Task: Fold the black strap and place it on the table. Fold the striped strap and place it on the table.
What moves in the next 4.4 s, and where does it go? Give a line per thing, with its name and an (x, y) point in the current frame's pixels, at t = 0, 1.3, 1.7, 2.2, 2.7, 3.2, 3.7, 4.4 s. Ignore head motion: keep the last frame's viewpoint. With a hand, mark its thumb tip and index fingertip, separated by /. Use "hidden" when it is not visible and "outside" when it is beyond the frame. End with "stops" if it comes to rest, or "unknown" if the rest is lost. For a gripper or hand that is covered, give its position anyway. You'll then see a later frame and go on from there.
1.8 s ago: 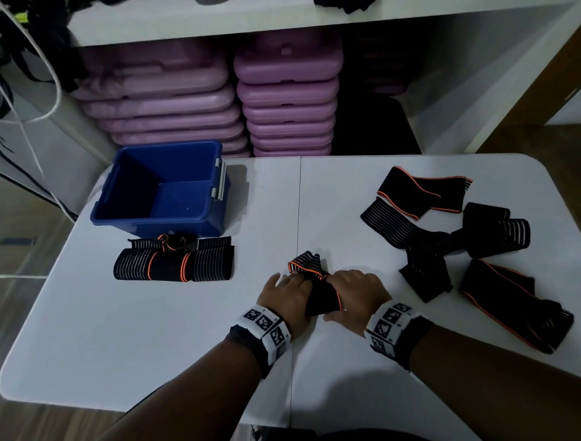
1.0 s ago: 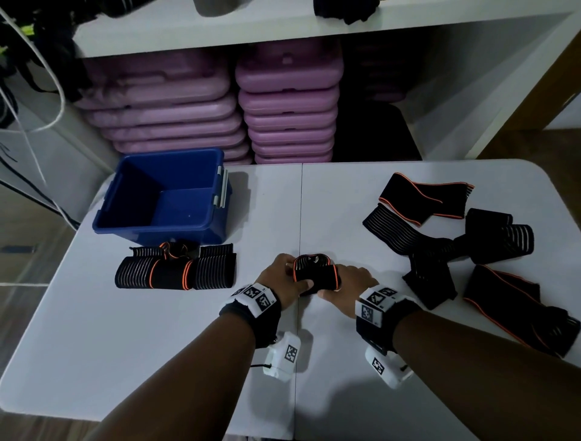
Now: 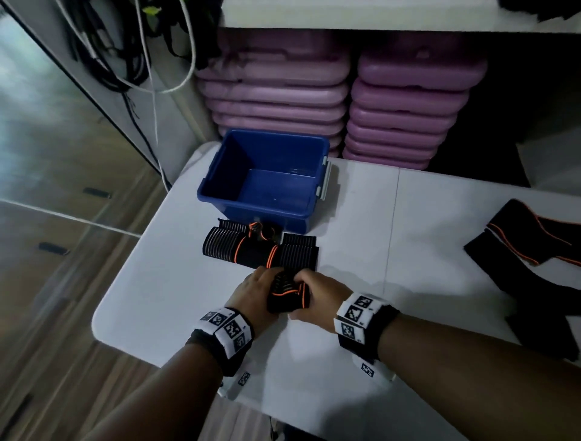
black strap with orange trim: (288, 293) (212, 275) (207, 272) stops
black strap with white stripes: (537, 296) (537, 296) (537, 296) (495, 282) (478, 283) (484, 284) (468, 324) (455, 300)
left hand: (281, 306)/(282, 267) (198, 288)/(202, 251) (276, 287)/(279, 279) (498, 335)/(497, 321) (531, 327)/(518, 318) outside/(569, 325) outside (532, 289)/(546, 290)
right hand: (289, 316)/(293, 281) (224, 303)/(219, 277) (321, 304)/(318, 292) (558, 347)/(545, 332) (575, 366)/(565, 343) outside outside outside

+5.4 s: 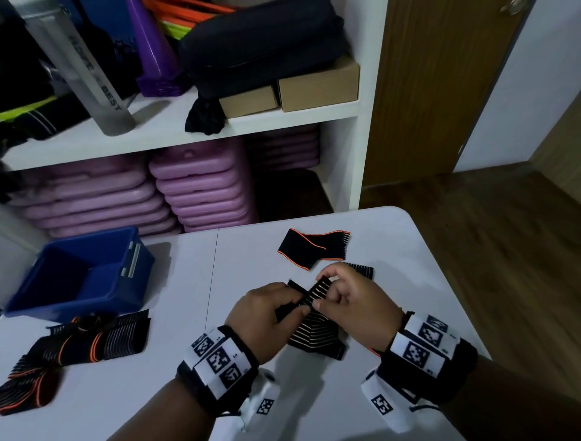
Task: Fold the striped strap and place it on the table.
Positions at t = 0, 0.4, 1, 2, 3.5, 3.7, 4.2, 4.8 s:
black strap with white stripes: (314, 323) (289, 281) (133, 267) outside outside (18, 367) (137, 344) (172, 304)
left hand: (306, 309)/(305, 309) (267, 259)/(265, 265) (44, 206)/(42, 213) outside/(12, 322) (42, 308)/(53, 290) (61, 303)/(70, 294) (157, 280)/(155, 269) (205, 322)/(201, 296)
right hand: (314, 301)/(317, 282) (313, 316)/(322, 314) (267, 341)/(264, 333) (37, 336)/(40, 332) (77, 314)/(61, 306) (104, 299)/(96, 288) (172, 279)/(175, 270) (187, 233)/(191, 225)

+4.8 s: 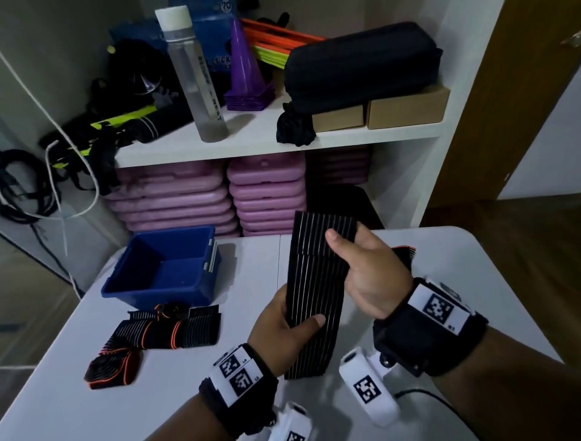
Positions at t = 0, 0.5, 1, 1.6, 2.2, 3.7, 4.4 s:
black strap with white stripes: (316, 291) (304, 269) (305, 311) (297, 315) (297, 317) (352, 360) (346, 350)
left hand: (321, 315)/(314, 291) (280, 323)/(278, 315) (268, 266)/(275, 260) (263, 285)/(277, 271) (332, 399)/(328, 379) (288, 336)/(288, 328) (280, 280)/(280, 279)
right hand: (326, 229)/(318, 223) (324, 200)/(313, 196) (338, 341)/(343, 334) (333, 390)/(330, 377) (342, 389)/(335, 380) (426, 382)/(430, 383) (428, 404)/(429, 385)

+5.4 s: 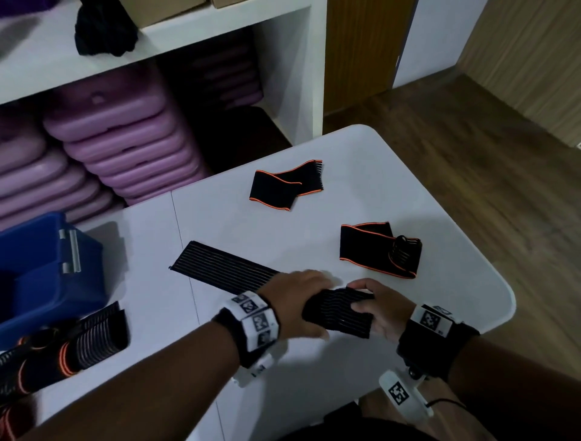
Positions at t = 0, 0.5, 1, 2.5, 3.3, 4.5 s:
black strap with white stripes: (263, 280) (268, 282) (266, 278) (343, 247) (243, 268) (245, 283)
left hand: (329, 336)/(337, 286) (327, 284)/(340, 279) (348, 297)/(357, 262) (293, 309)/(291, 304) (169, 240)/(165, 237) (179, 255)/(162, 238)
right hand: (350, 308)/(345, 290) (358, 291)/(346, 280) (351, 277)/(337, 266) (415, 184)/(402, 177) (310, 285)/(293, 278) (313, 346)/(302, 314)

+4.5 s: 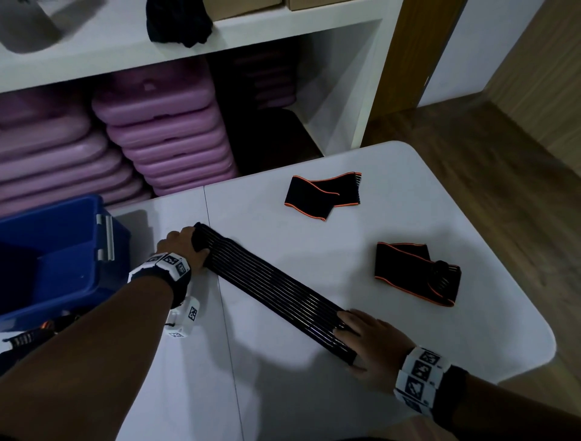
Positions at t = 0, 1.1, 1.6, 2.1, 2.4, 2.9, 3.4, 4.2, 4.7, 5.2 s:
black strap with white stripes: (275, 290) (276, 290) (268, 286) (265, 289) (266, 289) (262, 285) (265, 286) (266, 275) (272, 285) (271, 284)
left hand: (208, 252)/(191, 233) (188, 237)/(203, 221) (217, 219)/(214, 205) (312, 366)/(299, 328) (326, 388)/(308, 346) (309, 361)/(303, 352) (297, 346)/(296, 323) (301, 336)/(297, 328) (294, 336)/(294, 318) (292, 334)/(285, 312)
right hand: (345, 366)/(333, 330) (349, 357)/(335, 327) (324, 351)/(311, 325) (328, 346)/(320, 340) (352, 365)/(315, 336) (331, 337)/(324, 338) (315, 329)/(312, 317) (309, 333)/(307, 323) (308, 332)/(307, 318) (304, 326)/(293, 310)

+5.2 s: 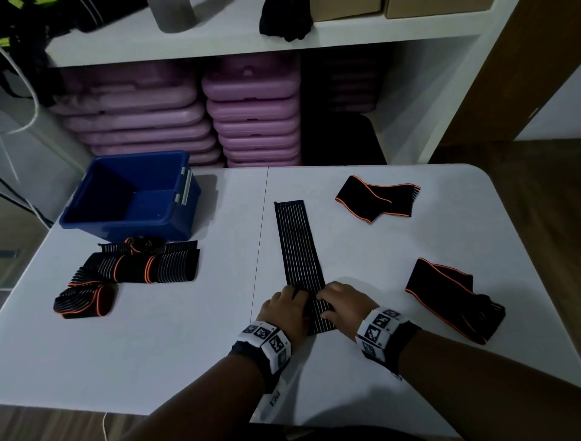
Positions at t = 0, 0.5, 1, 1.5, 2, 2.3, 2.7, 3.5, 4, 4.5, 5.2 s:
black strap with white stripes: (302, 264) (304, 269) (303, 269) (306, 276) (307, 277) (307, 272) (307, 273) (306, 260) (304, 253) (310, 300) (316, 297)
left hand: (309, 312)/(308, 292) (302, 316)/(306, 305) (306, 331)/(308, 305) (313, 341)/(316, 316) (323, 334)/(317, 311) (308, 317)/(306, 291) (306, 325)/(308, 293) (301, 280)/(302, 263) (299, 281)/(303, 257) (312, 323)/(309, 308) (317, 324)/(315, 307)
right hand: (322, 310)/(316, 294) (324, 308)/(317, 296) (319, 320)/(318, 297) (332, 333)/(324, 322) (323, 333)/(319, 326) (323, 319)/(319, 288) (327, 327)/(319, 291) (317, 281)/(317, 263) (317, 291)/(315, 260) (325, 325)/(323, 321) (319, 312)/(325, 294)

